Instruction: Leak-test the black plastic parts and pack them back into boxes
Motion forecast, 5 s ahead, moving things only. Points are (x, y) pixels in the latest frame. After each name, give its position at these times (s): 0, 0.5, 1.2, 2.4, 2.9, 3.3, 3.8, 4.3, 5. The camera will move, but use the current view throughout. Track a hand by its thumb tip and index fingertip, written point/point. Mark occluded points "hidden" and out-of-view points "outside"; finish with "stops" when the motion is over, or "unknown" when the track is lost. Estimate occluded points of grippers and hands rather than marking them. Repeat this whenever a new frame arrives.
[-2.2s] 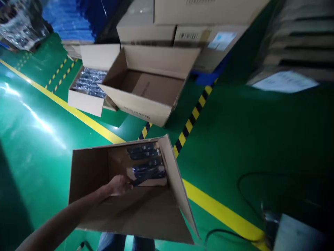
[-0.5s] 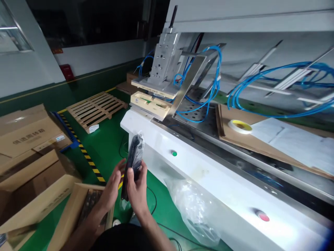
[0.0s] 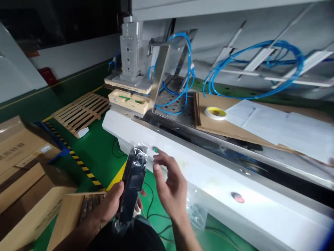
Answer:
black plastic switch panel: (132, 187) (152, 186) (158, 157) (145, 156) (144, 167) (146, 168) (145, 162) (136, 159) (140, 163)
clear plastic wrapper: (133, 184) (159, 183) (157, 160) (146, 159) (145, 170) (147, 169) (146, 163) (147, 158) (146, 159)
left hand: (121, 177)/(141, 194) (151, 178)/(153, 195) (151, 141)/(167, 148) (151, 152)/(149, 152) (145, 153)/(148, 157) (145, 154)/(147, 157) (150, 151)/(148, 152) (136, 141)/(144, 146) (148, 163)/(146, 154)
right hand: (152, 165)/(153, 152) (196, 160)/(190, 163) (157, 210)/(167, 198) (163, 177)/(165, 171) (156, 164)/(152, 172) (156, 167)/(151, 168) (156, 165)/(151, 166) (162, 157)/(159, 164) (156, 146)/(157, 144)

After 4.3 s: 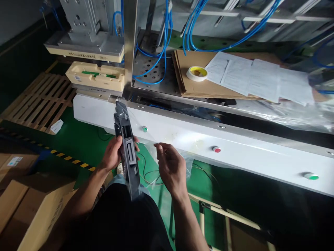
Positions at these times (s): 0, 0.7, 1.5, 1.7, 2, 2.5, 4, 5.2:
black plastic switch panel: (127, 155) (133, 153) (125, 138) (125, 131) (141, 120) (152, 109) (96, 87) (102, 72)
clear plastic wrapper: (140, 148) (138, 148) (152, 145) (160, 146) (178, 137) (198, 123) hidden hidden
left hand: (122, 134)/(132, 133) (141, 150)/(137, 140) (134, 136)/(132, 131) (133, 126)/(136, 125) (151, 119)/(153, 120) (156, 112)/(159, 108) (97, 73)/(101, 80) (91, 73)/(93, 71)
right hand: (157, 143)/(153, 147) (146, 131)/(147, 127) (166, 123)/(161, 128) (177, 122)/(171, 125) (196, 114)/(184, 119) (214, 121)/(199, 126) (113, 97)/(107, 85) (108, 75)/(118, 72)

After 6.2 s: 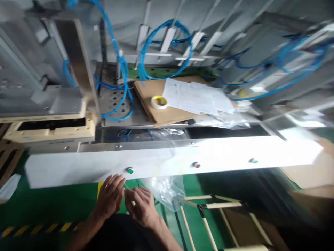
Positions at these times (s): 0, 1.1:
left hand: (118, 191)/(123, 180) (131, 186)/(127, 178)
right hand: (128, 196)/(124, 196) (243, 166)/(264, 165)

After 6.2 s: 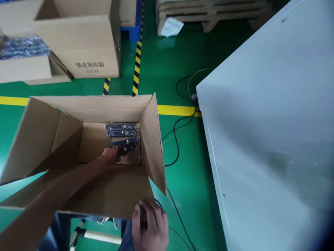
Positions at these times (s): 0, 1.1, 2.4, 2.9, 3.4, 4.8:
black plastic switch panel: (122, 147) outside outside hidden hidden hidden
clear plastic wrapper: (122, 147) outside outside hidden hidden hidden
left hand: (120, 158)/(117, 150) outside unknown

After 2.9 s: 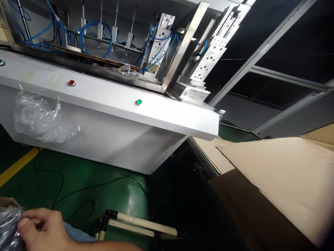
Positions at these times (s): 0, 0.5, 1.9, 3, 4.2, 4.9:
black plastic switch panel: (7, 229) outside outside outside outside outside
clear plastic wrapper: (9, 226) (13, 247) outside outside outside outside
right hand: (17, 221)/(14, 225) (27, 200)/(19, 211) outside outside outside outside

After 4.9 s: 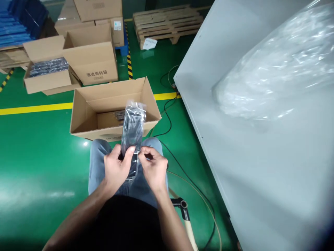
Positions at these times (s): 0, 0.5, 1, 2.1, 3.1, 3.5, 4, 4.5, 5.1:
black plastic switch panel: (132, 141) (119, 138) (118, 137) (124, 146) (126, 161) (124, 168) (127, 162) (114, 146) (117, 143)
clear plastic wrapper: (133, 138) (119, 137) (118, 135) (125, 146) (131, 157) (138, 160) (146, 166) (131, 141) (116, 138)
left hand: (130, 144)/(124, 156) (116, 134)/(118, 145) (117, 138)/(118, 145) (115, 137)/(126, 146) (132, 156)/(131, 155) (133, 163)/(133, 164) (131, 160)/(133, 157) (119, 141)/(118, 140) (121, 146)/(120, 143)
right hand: (140, 150)/(138, 151) (132, 158)/(129, 155) (138, 154)/(133, 153) (136, 147)/(130, 143) (134, 148)/(144, 128) (152, 132)/(149, 135) (164, 129)/(160, 135) (138, 161)/(141, 147) (147, 141)/(148, 135)

